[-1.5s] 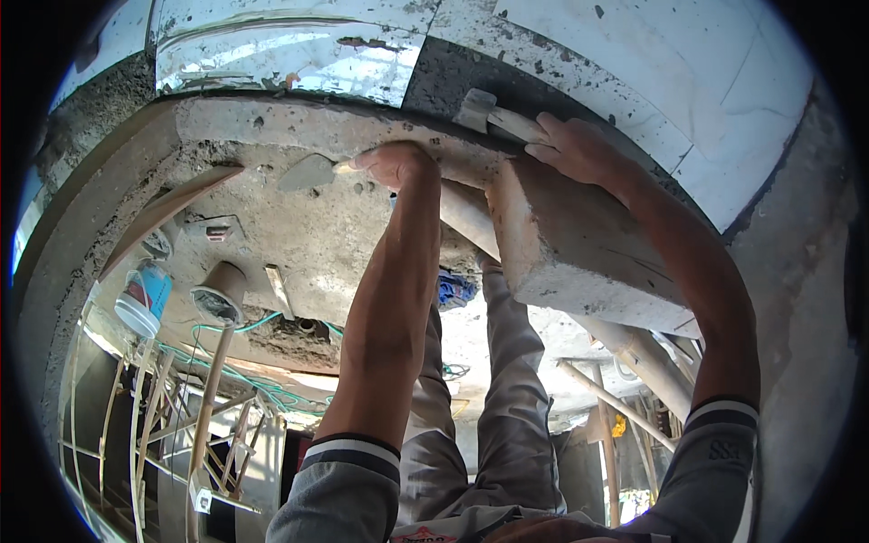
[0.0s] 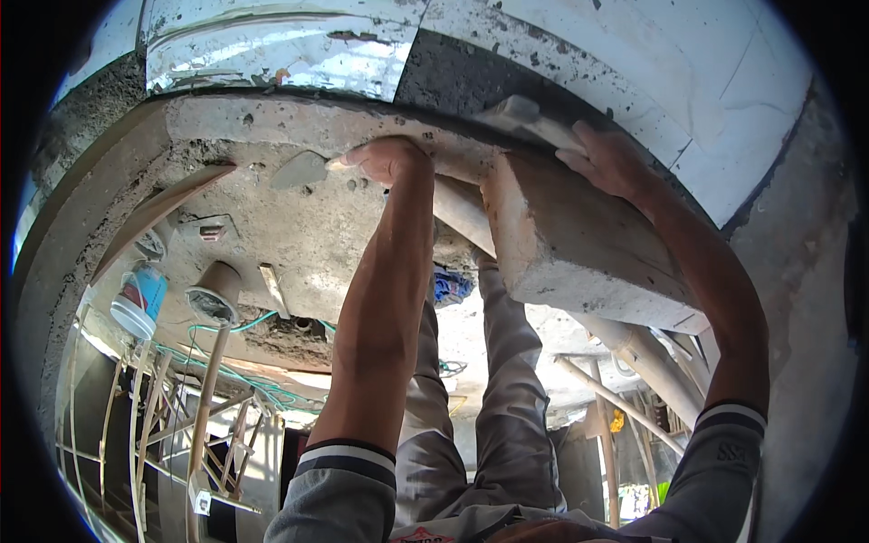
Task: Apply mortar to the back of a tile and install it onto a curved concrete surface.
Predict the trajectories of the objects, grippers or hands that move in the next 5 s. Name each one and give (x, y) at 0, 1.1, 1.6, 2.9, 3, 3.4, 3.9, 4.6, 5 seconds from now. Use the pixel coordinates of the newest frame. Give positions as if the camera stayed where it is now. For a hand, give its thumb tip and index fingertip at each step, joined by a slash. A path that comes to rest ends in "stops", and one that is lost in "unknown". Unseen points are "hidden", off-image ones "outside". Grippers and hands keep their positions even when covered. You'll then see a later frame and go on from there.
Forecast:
hatchet with wooden handle: (543, 126) (720, 108) (738, 183) (745, 202) stops
long white tile with brown textured back: (618, 48) (618, 48) (618, 48) (598, 51) (585, 40) (576, 37) (578, 57) (528, 104) (533, 105)
left hand: (346, 151)/(377, 154) (344, 148)/(379, 146) (344, 155)/(370, 143) outside outside outside outside (397, 61)/(400, 46) (402, 54)/(402, 41)
right hand: (568, 154)/(579, 135) (685, 113)/(703, 113) (723, 170)/(735, 186) (702, 133)/(699, 120) (701, 128)/(697, 116) (696, 135)/(691, 129) (700, 165)/(699, 156) (649, 184)/(652, 182) (647, 183)/(651, 182)

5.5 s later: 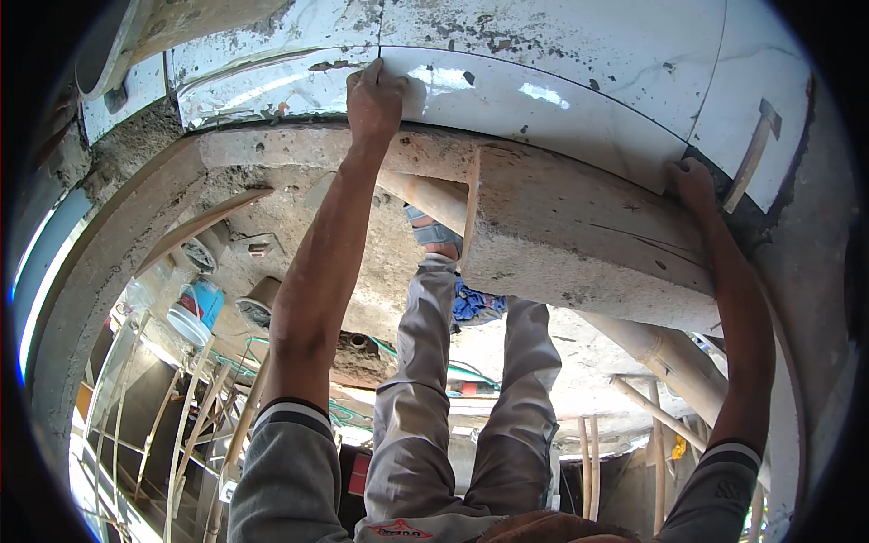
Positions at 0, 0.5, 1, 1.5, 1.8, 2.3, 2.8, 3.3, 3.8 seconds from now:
hatchet with wooden handle: (754, 151) (758, 145) (779, 152) outside (634, 75) (745, 194) (727, 189) (389, 138) (293, 145)
left hand: (397, 80)/(383, 66) (427, 116)/(396, 62) (432, 114)/(402, 60) (392, 105)/(395, 68) (392, 100)/(401, 69) (394, 107)/(407, 72) (381, 113)/(394, 96) (388, 110)/(402, 70) (392, 109)/(398, 68)
right hand: (670, 164)/(679, 169) (732, 153)/(746, 153) (764, 142)/(762, 143) (565, 97)/(574, 68) (629, 103)/(639, 91) (728, 193)/(737, 177) (718, 188)/(715, 173) (543, 163)/(551, 122) (451, 143)/(433, 112)

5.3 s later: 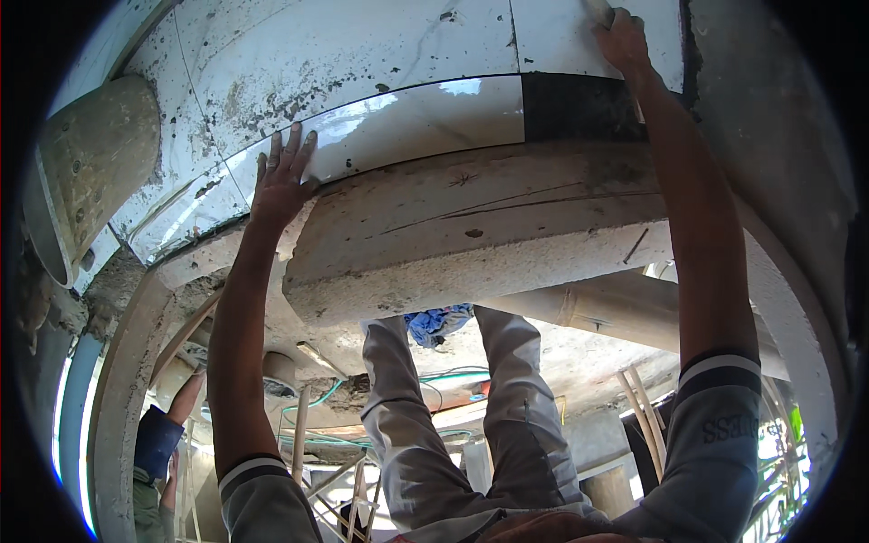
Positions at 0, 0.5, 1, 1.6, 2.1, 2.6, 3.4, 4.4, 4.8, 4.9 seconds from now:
long white tile with brown textured back: (401, 119) (401, 127) (407, 127) (406, 123) (406, 120) (416, 82) (236, 147) (362, 386) (392, 386) (395, 395)
left hand: (315, 178)/(314, 132) (305, 179)/(313, 134) (308, 177)/(320, 130) (310, 175)/(318, 128) (310, 175)/(318, 129) (300, 170)/(302, 121) (212, 361)/(198, 335) (379, 485)/(372, 464) (375, 478)/(377, 450) (368, 483)/(374, 457)
right hand: (598, 23)/(615, 13) (521, 123)/(530, 116) (514, 119)/(532, 116) (511, 107)/(535, 109) (512, 104)/(534, 106) (535, 27)/(539, 44) (561, 82)/(582, 83) (433, 229)/(422, 202) (359, 410)/(356, 391) (356, 406)/(352, 387)

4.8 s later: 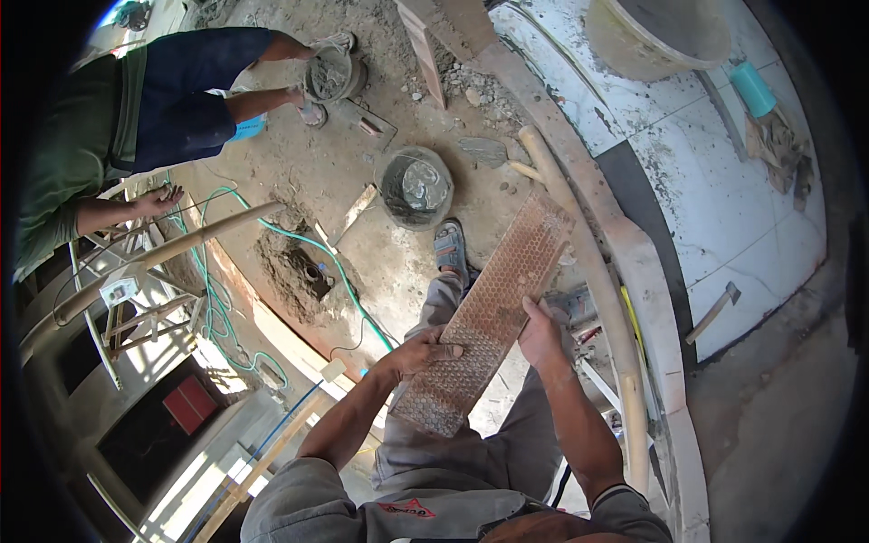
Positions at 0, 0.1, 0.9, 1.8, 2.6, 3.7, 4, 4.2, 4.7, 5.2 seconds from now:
long white tile with brown textured back: (492, 310) (471, 314) (363, 271) (395, 288) (388, 215) (372, 197) (372, 195) stops
pointed trowel with wooden handle: (492, 153) (492, 153) (492, 153) (498, 150) (444, 97) (450, 168) (448, 177) (441, 192) (427, 204) (403, 180)
left hand: (460, 350)/(468, 333) (434, 348)/(450, 334) (310, 337)/(319, 324) (312, 361)/(328, 352) (331, 274)/(341, 258) (348, 218)/(355, 209) (346, 214)/(355, 205) stops
right hand: (530, 300)/(521, 288) (513, 294)/(510, 281) (513, 216)/(519, 213) (494, 185)/(498, 178) (446, 132)/(450, 122) (445, 185)/(452, 184) (450, 192)/(456, 191) (449, 202)/(454, 201) (441, 225)/(440, 217) (421, 202)/(409, 190)

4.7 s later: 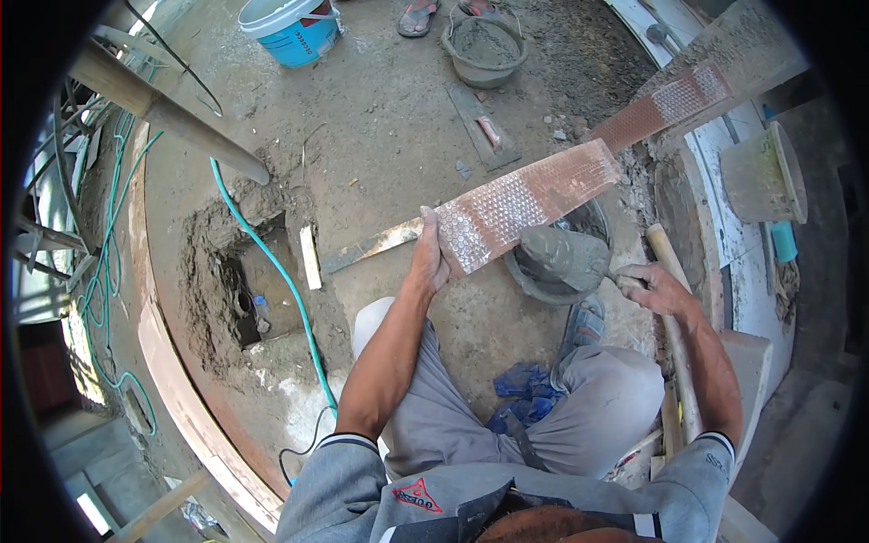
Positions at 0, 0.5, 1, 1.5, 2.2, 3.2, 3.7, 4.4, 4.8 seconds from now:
pointed trowel with wooden handle: (577, 261) (556, 214) (615, 224) (573, 235) (591, 261) (599, 231) (563, 257) (572, 280) (639, 187)
right hand: (626, 293)/(617, 282) (604, 251)/(602, 227) (620, 265)/(624, 260) (597, 262)/(599, 263) (638, 293)/(630, 286) (611, 265)/(613, 258) (594, 272)/(595, 270) (623, 303)/(611, 292) (671, 232)/(667, 212)

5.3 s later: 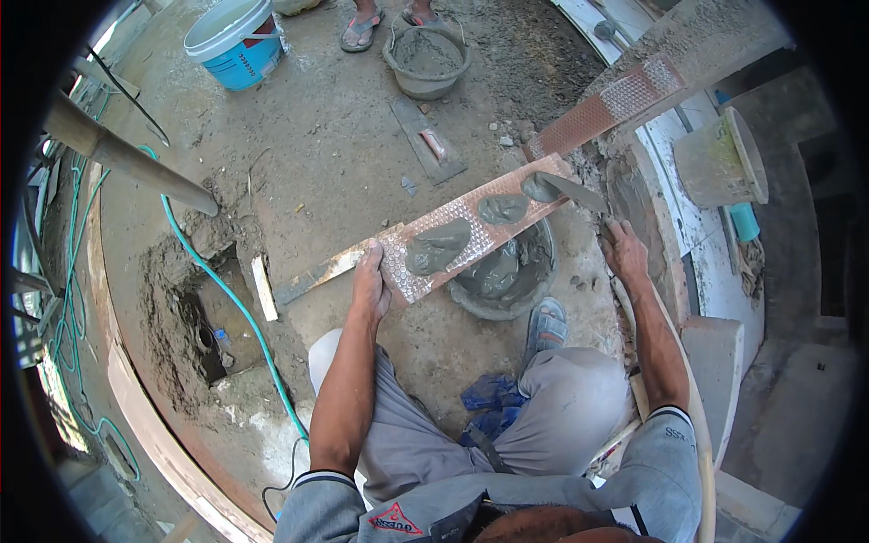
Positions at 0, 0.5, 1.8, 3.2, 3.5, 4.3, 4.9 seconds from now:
pointed trowel with wooden handle: (581, 195) (588, 188) (561, 215) (495, 270) (496, 268) (529, 225) (522, 116)
left hand: (372, 239)/(394, 238) (375, 238)/(392, 238) (378, 244)/(395, 241) (385, 243)/(400, 241) (382, 242)/(399, 240) (378, 245)/(400, 243) (370, 269)/(392, 270)
right hand: (605, 242)/(608, 227) (613, 236)/(617, 221) (583, 242)/(569, 254) (548, 301)/(547, 292) (550, 297)/(549, 308) (580, 266)/(576, 257) (551, 168)/(552, 149)

